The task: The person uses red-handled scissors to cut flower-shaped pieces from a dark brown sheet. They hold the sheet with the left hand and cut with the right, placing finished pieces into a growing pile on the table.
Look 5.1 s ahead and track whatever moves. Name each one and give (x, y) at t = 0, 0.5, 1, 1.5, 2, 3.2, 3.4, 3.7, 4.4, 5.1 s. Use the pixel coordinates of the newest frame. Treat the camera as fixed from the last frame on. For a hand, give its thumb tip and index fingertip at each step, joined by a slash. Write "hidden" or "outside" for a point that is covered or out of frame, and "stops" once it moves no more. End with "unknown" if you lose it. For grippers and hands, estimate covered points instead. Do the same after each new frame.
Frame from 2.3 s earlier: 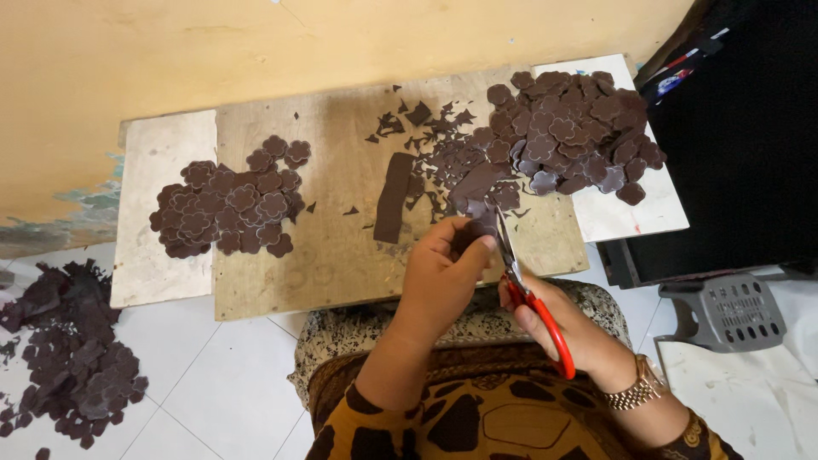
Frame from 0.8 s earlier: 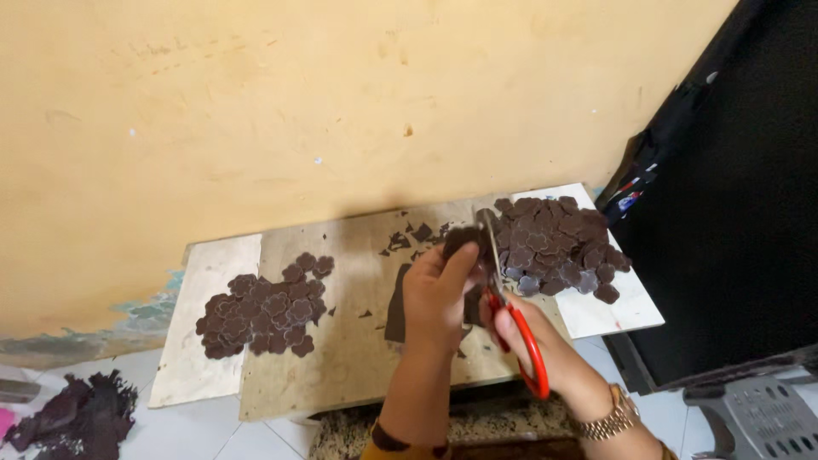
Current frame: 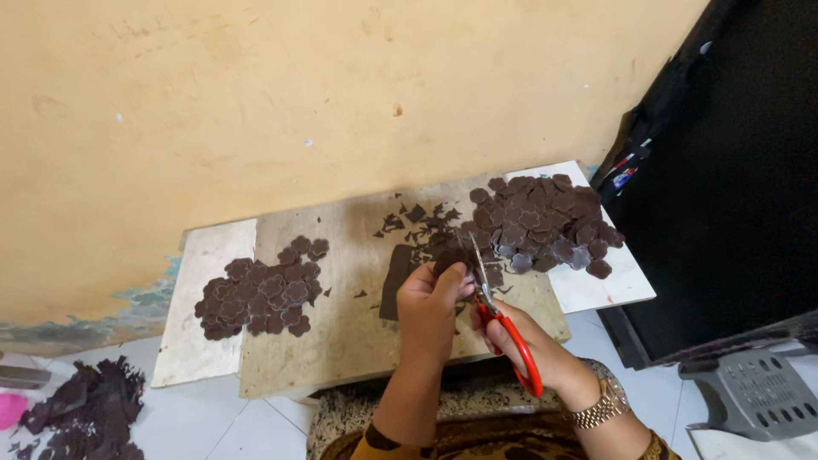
red-handled scissors: (493, 310) (492, 323) (493, 324) (491, 323) (491, 323) (497, 328) stops
small brown flower cutout: (454, 262) (454, 274) (453, 275) (451, 274) (450, 274) (449, 281) (456, 282) stops
left hand: (457, 266)/(463, 268) (455, 280)/(462, 281) (454, 280)/(462, 280) (454, 279)/(461, 280) (452, 278)/(459, 280) (455, 284)/(461, 284) (463, 293)/(468, 293) stops
right hand: (491, 325)/(476, 328) (486, 335)/(474, 336) (491, 334)/(478, 339) (490, 334)/(482, 343) (491, 332)/(488, 348) (493, 338)/(498, 356) (499, 341)/(496, 354) (506, 338)/(508, 356) (509, 343)/(497, 356) (507, 338)/(498, 354)

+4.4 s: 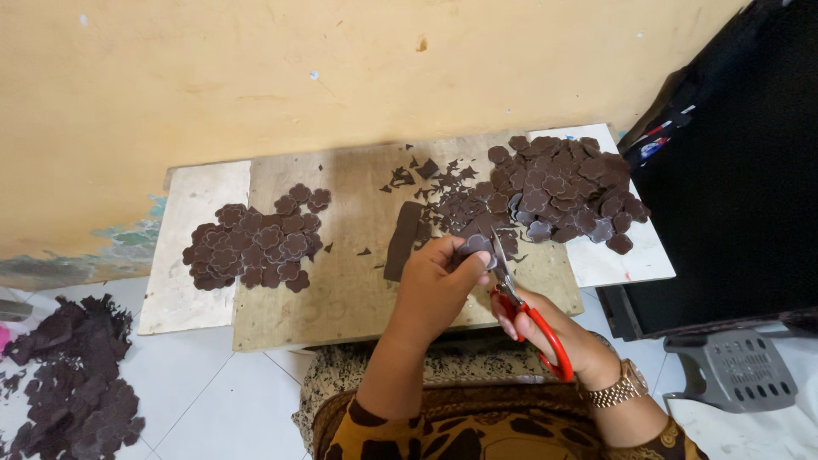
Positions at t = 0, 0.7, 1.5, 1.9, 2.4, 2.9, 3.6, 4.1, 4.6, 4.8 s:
small brown flower cutout: (477, 250) (478, 246) (486, 254) (484, 256) (485, 253) (490, 257) (493, 260) stops
right hand: (527, 316)/(507, 326) (526, 311)/(509, 324) (531, 310)/(512, 328) (535, 312)/(498, 322) (523, 319)/(489, 307) (524, 320)/(499, 312) (530, 316)/(497, 315) (519, 311)/(512, 323) (533, 316)/(508, 322) (528, 312)/(516, 324)

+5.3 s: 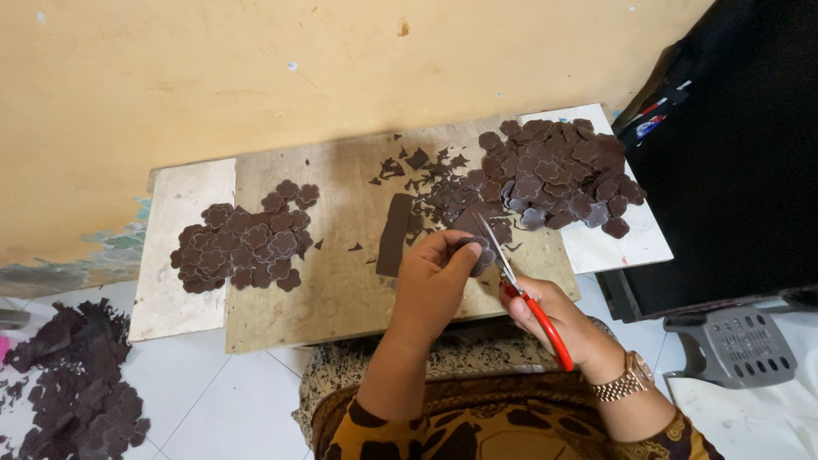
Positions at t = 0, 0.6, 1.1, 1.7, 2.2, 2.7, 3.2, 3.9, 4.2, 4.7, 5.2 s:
red-handled scissors: (520, 291) (518, 279) (507, 281) (520, 276) (522, 269) (527, 267) stops
small brown flower cutout: (476, 253) (476, 251) (436, 237) (319, 216) stops
long narrow brown strip: (394, 235) (394, 235) (394, 235) (394, 235) (394, 235) (415, 223) (392, 219) (406, 222) stops
small brown flower cutout: hidden hidden hidden hidden hidden hidden hidden (475, 230) (485, 226) (303, 217) (257, 240)
left hand: (474, 247)/(480, 245) (473, 245)/(480, 242) (440, 227)/(440, 210) (314, 236)/(258, 237) (407, 266)/(365, 237) (414, 250)/(404, 233) (421, 240)/(413, 222) (465, 235)/(460, 220) (473, 239)/(467, 221) (311, 221)/(286, 215) (468, 259)/(459, 232)
right hand: (513, 299)/(522, 318) (511, 286)/(516, 309) (488, 290)/(491, 294) (503, 282)/(510, 307) (505, 271)/(510, 299) (504, 269)/(509, 294) stops

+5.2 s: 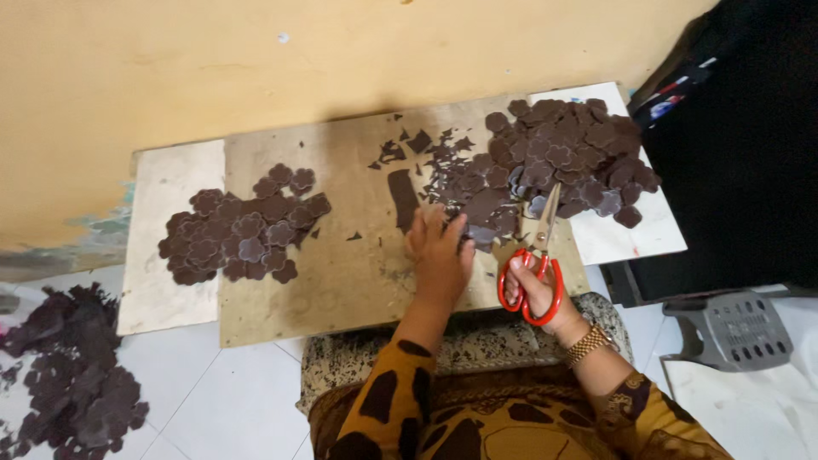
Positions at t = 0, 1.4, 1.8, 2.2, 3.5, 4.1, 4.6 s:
red-handled scissors: (537, 254) (598, 209) (617, 228) (531, 267) (532, 271) (540, 263) (543, 267)
small brown sheet piece with flower outline: (482, 235) (502, 227) (515, 231) (484, 220) (317, 223) hidden hidden
brown sheet with two flower outlines: (482, 207) (482, 207) (482, 207) (482, 207) (482, 207) (482, 207) (468, 218)
left hand: (471, 246)/(463, 218) (486, 258)/(492, 205) (517, 252)/(528, 229) (477, 223)/(482, 214) (326, 209)/(309, 203) (456, 230)/(442, 206) (464, 223)/(463, 212)
right hand: (510, 253)/(512, 281) (522, 232)/(548, 230) (537, 241)/(559, 242) (500, 296)/(514, 289) (505, 295)/(518, 296) (508, 280)/(522, 288) (513, 283)/(526, 291)

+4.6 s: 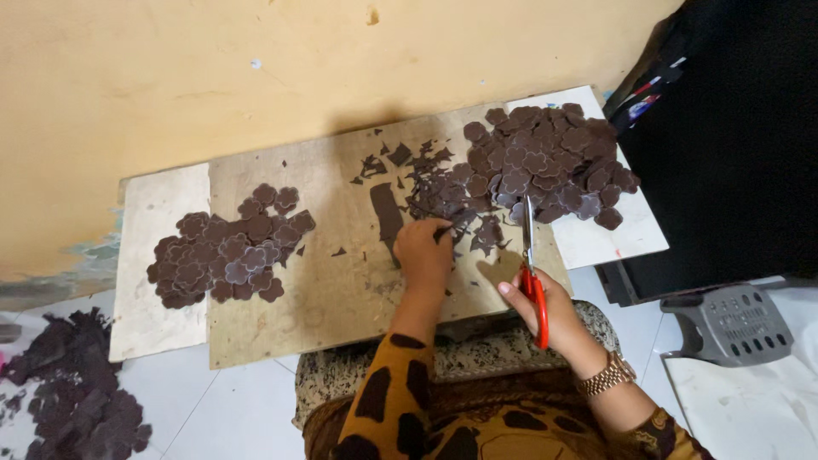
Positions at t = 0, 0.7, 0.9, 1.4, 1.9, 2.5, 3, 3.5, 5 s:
red-handled scissors: (530, 271) (577, 223) (556, 234) (516, 294) (518, 296) (518, 295) (518, 296) stops
brown sheet with two flower outlines: (450, 227) (464, 239) (450, 248) (425, 262) (430, 271) (430, 271) (429, 263) (428, 255) (435, 242)
left hand: (450, 232)/(449, 220) (471, 255)/(456, 213) (472, 238)/(481, 229) (466, 245)/(468, 237) (469, 252)/(471, 253) (467, 254)/(473, 253) (465, 254)/(470, 252) (459, 250)/(462, 242) (459, 249)/(466, 244)
right hand: (501, 289)/(515, 296) (506, 238)/(526, 238) (494, 258)/(511, 261) (493, 327)/(494, 312) (491, 330)/(501, 316) (518, 312)/(515, 326) (514, 310)/(517, 327) (510, 313)/(520, 328) (509, 316)/(521, 330)

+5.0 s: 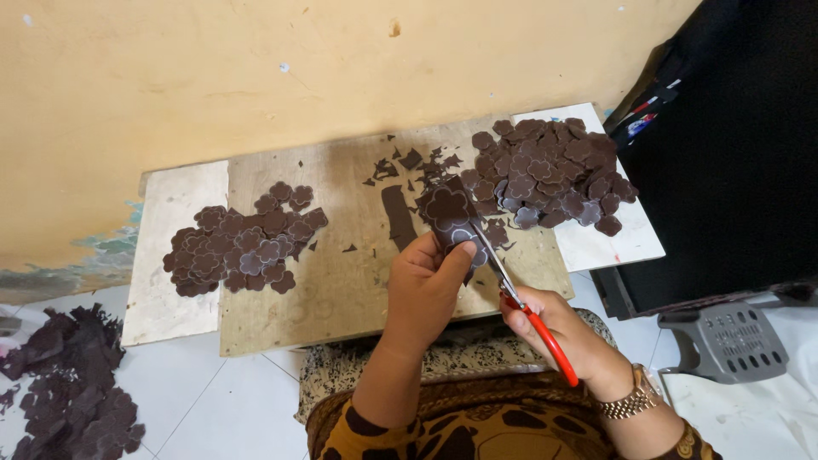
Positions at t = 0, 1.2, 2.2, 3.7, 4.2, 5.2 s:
brown sheet with two flower outlines: (454, 224) (461, 230) (475, 226) (482, 231) (486, 235) (498, 237)
left hand: (467, 247)/(473, 242) (477, 248)/(481, 244) (478, 248)/(474, 235) (473, 252)/(458, 221) (472, 252)/(456, 220) (479, 260)/(460, 237)
right hand: (512, 314)/(523, 331) (515, 304)/(517, 326) (513, 313)/(503, 326) (513, 317)/(522, 334) (513, 318)/(521, 335) (516, 324)/(495, 321)

